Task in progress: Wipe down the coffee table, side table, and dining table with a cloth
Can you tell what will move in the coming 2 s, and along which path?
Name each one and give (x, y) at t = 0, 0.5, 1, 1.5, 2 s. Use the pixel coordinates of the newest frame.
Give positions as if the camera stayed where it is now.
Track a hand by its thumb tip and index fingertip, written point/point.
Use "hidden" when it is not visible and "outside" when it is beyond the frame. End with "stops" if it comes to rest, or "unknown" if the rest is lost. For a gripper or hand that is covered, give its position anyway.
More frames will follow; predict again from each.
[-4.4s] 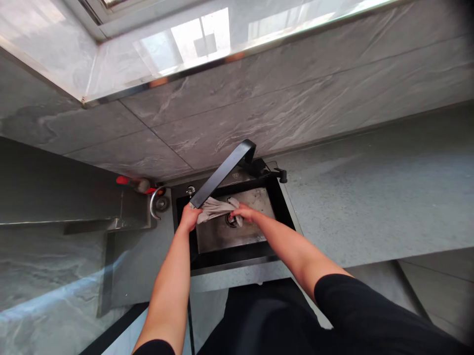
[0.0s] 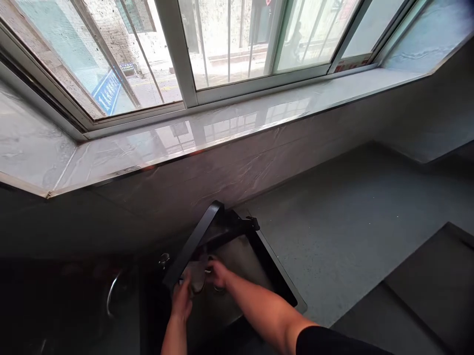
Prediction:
left hand: (191, 269)/(187, 267) (182, 279)/(184, 278) (208, 283)/(200, 262) (176, 274)/(191, 266) (186, 282)/(184, 279)
right hand: (198, 262)/(200, 259) (211, 250)/(215, 253) (193, 264)/(195, 268) (200, 269)/(198, 264) (209, 266)/(211, 265)

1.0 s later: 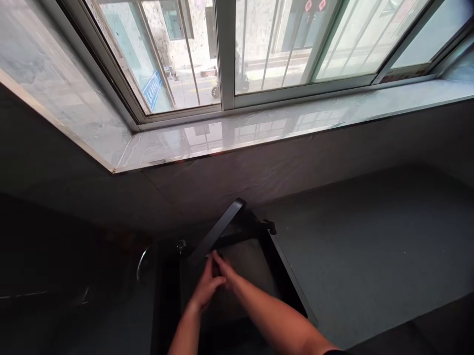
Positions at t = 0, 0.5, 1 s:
left hand: (221, 273)/(215, 252) (191, 259)/(205, 255) (198, 269)/(197, 266)
right hand: (209, 252)/(209, 257) (213, 259)/(212, 254) (222, 259)/(224, 258)

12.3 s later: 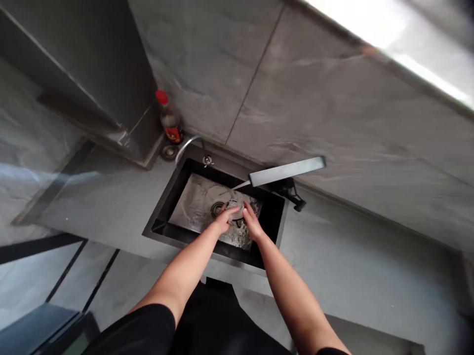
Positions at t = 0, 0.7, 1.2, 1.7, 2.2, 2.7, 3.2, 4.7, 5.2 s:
grey cloth with dark trim: (236, 211) (218, 228) (249, 240) (290, 315) hidden hidden hidden hidden (256, 265)
left hand: (240, 206)/(236, 202) (228, 218)/(219, 213) (253, 243)/(238, 218) (247, 276)/(238, 240) unknown
right hand: (244, 208)/(242, 202) (284, 213)/(288, 194) (256, 244)/(252, 232) unknown

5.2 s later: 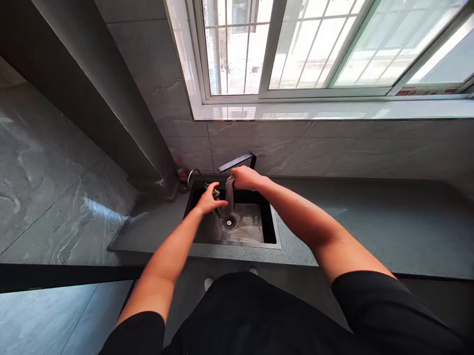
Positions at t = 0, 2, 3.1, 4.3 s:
grey cloth with dark trim: (228, 195) (223, 211) (252, 216) (244, 213)
right hand: (236, 185)/(234, 181) (231, 203)/(217, 211) (252, 218)/(244, 209) (242, 213)/(239, 209)

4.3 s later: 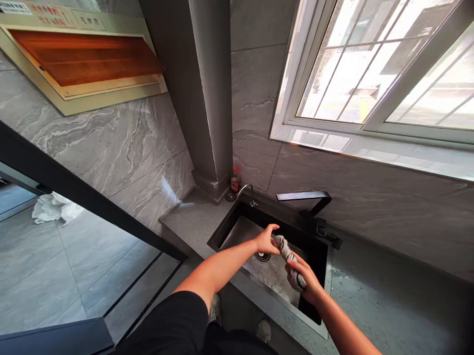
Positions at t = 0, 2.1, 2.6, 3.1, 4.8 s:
grey cloth with dark trim: (289, 259) (300, 261) (306, 248) (291, 236) (288, 270)
left hand: (278, 256)/(281, 229) (294, 241)/(301, 244) (304, 234)/(299, 233) (287, 230)/(285, 232) (270, 276)/(272, 266)
right hand: (287, 258)/(283, 250) (305, 249)/(292, 270) (295, 260)/(295, 248) (288, 251)/(286, 232) (295, 270)/(301, 272)

